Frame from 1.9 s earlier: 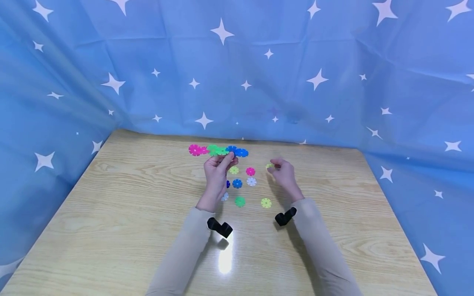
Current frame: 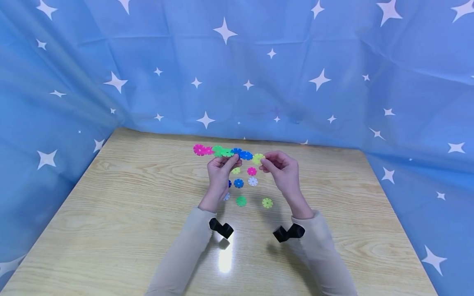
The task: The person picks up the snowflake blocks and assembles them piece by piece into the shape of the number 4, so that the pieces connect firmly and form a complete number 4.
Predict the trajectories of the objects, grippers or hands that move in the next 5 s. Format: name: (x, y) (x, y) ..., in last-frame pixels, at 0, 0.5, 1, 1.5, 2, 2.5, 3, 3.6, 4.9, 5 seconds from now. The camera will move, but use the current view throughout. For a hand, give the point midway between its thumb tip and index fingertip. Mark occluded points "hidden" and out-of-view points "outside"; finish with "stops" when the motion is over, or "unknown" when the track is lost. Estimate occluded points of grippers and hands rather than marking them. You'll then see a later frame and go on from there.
pink, green and blue snowflake block chain: (222, 152) (222, 152) (223, 152) (224, 152) (229, 143) (254, 130) (263, 128) (257, 129) stops
yellow snowflake block: (258, 159) (258, 158) (257, 159) (256, 162) (250, 167) (247, 163) (245, 159) (234, 153) stops
left hand: (243, 157) (243, 156) (244, 158) (244, 159) (244, 157) (248, 149) (249, 159) (238, 154) stops
right hand: (268, 159) (268, 159) (267, 161) (264, 164) (256, 168) (253, 168) (250, 166) (263, 193) (273, 202) (271, 199)

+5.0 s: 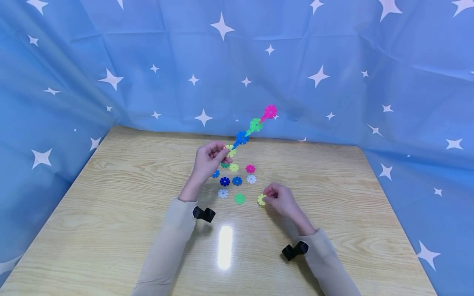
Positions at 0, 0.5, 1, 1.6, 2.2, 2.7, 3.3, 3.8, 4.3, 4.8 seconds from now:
pink, green and blue snowflake block chain: (255, 127) (256, 127) (260, 129) (261, 131) (259, 131) (257, 131) (254, 133) (253, 128) (256, 135) (258, 139)
yellow snowflake block: (230, 150) (231, 151) (234, 152) (235, 153) (234, 154) (232, 155) (230, 157) (233, 154) (235, 159) (235, 162)
yellow snowflake block: (262, 200) (251, 173) (246, 155) (245, 153) (243, 155) (240, 156) (239, 158) (242, 155) (242, 160) (242, 163)
left hand: (234, 151) (236, 152) (239, 153) (239, 154) (239, 155) (237, 156) (236, 157) (238, 155) (239, 160) (241, 161)
right hand: (270, 197) (261, 170) (256, 153) (255, 151) (254, 151) (252, 152) (250, 153) (251, 154) (252, 158) (252, 161)

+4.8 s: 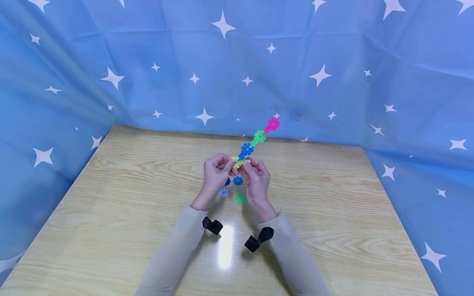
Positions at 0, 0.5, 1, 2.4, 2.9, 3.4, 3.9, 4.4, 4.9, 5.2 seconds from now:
pink, green and blue snowflake block chain: (259, 138) (255, 132) (250, 128) (255, 133) (256, 133) (255, 132) (258, 135) (262, 145) (265, 135) (264, 132)
yellow snowflake block: (236, 161) (231, 156) (227, 152) (230, 155) (230, 155) (230, 155) (230, 156) (231, 157) (234, 154) (233, 152)
yellow snowflake block: (242, 163) (241, 156) (237, 152) (240, 156) (240, 156) (240, 156) (241, 158) (239, 161) (244, 155) (242, 153)
white snowflake block: (252, 179) (252, 179) (252, 178) (251, 158) (250, 157) (251, 157) (251, 157) (248, 162) (252, 155) (250, 154)
left hand: (241, 161) (236, 156) (232, 152) (235, 155) (235, 155) (235, 155) (236, 156) (237, 157) (241, 155) (248, 161)
right hand: (252, 161) (258, 161) (259, 177) (262, 156) (259, 157) (261, 156) (261, 155) (257, 158) (263, 152) (262, 150)

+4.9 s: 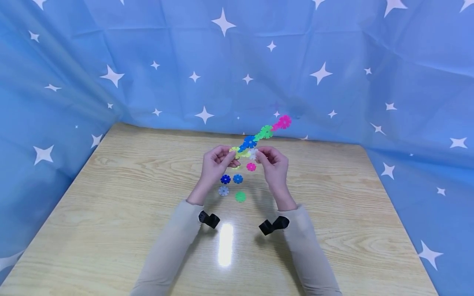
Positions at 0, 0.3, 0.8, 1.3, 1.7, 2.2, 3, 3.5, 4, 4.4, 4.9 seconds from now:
pink, green and blue snowflake block chain: (265, 133) (264, 131) (255, 133) (239, 125) (237, 123) (235, 124) (237, 126) (243, 129) (243, 129) (243, 129) (240, 125)
yellow snowflake block: (234, 152) (233, 151) (224, 152) (208, 145) (204, 142) (203, 142) (204, 143) (209, 143) stops
yellow snowflake block: (244, 154) (242, 151) (234, 152) (219, 146) (215, 144) (214, 144) (215, 145) (220, 147) stops
white snowflake block: (253, 154) (251, 152) (243, 153) (229, 146) (225, 144) (223, 144) (225, 144) (230, 147) stops
white snowflake block: (224, 191) (224, 191) (224, 191) (224, 191) (224, 191) (223, 192) (231, 177) (241, 153) (239, 150) (237, 150) (239, 145)
left hand: (241, 154) (248, 159) (246, 156) (231, 149) (228, 146) (226, 146) (228, 147) (232, 151) stops
right hand: (263, 151) (262, 149) (253, 150) (234, 181) (228, 193) (229, 194) (241, 179) (250, 151) (249, 148) (248, 147) (250, 143)

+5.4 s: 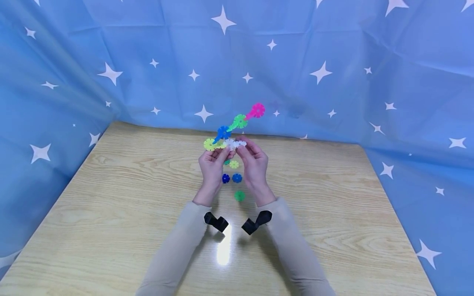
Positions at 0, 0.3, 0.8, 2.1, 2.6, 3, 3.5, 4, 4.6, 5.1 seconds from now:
pink, green and blue snowflake block chain: (238, 123) (235, 125) (232, 124) (229, 121) (230, 122) (233, 123) (233, 123) (233, 125) (230, 126) (226, 125)
yellow snowflake block: (210, 144) (206, 145) (204, 145) (199, 142) (201, 142) (203, 143) (203, 143) (204, 145) (200, 144) (198, 145)
yellow snowflake block: (221, 146) (217, 146) (214, 146) (211, 143) (212, 143) (214, 144) (214, 144) (215, 147) (211, 146) (208, 146)
white snowflake block: (230, 144) (226, 145) (224, 145) (221, 142) (222, 143) (224, 144) (224, 144) (225, 147) (222, 147) (218, 147)
white snowflake block: (240, 144) (237, 145) (234, 146) (230, 143) (231, 144) (233, 145) (233, 145) (233, 148) (231, 148) (227, 149)
green snowflake block: (240, 196) (240, 196) (240, 196) (239, 195) (247, 158) (244, 147) (244, 147) (242, 148) (239, 148) (238, 148)
left hand: (234, 147) (231, 148) (229, 147) (224, 144) (226, 144) (227, 146) (228, 147) (231, 149) (235, 151) (239, 151)
right hand: (246, 141) (242, 143) (239, 143) (245, 196) (255, 157) (255, 145) (255, 146) (253, 147) stops

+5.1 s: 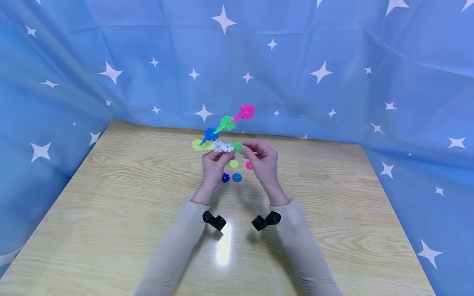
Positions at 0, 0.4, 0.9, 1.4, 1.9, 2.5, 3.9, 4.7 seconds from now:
pink snowflake block: (250, 165) (250, 165) (250, 165) (251, 165) (255, 168) (249, 154) (241, 152) (244, 146)
right hand: (250, 145) (258, 159) (258, 165) (255, 167) (261, 167) (258, 152) (249, 150) (252, 144)

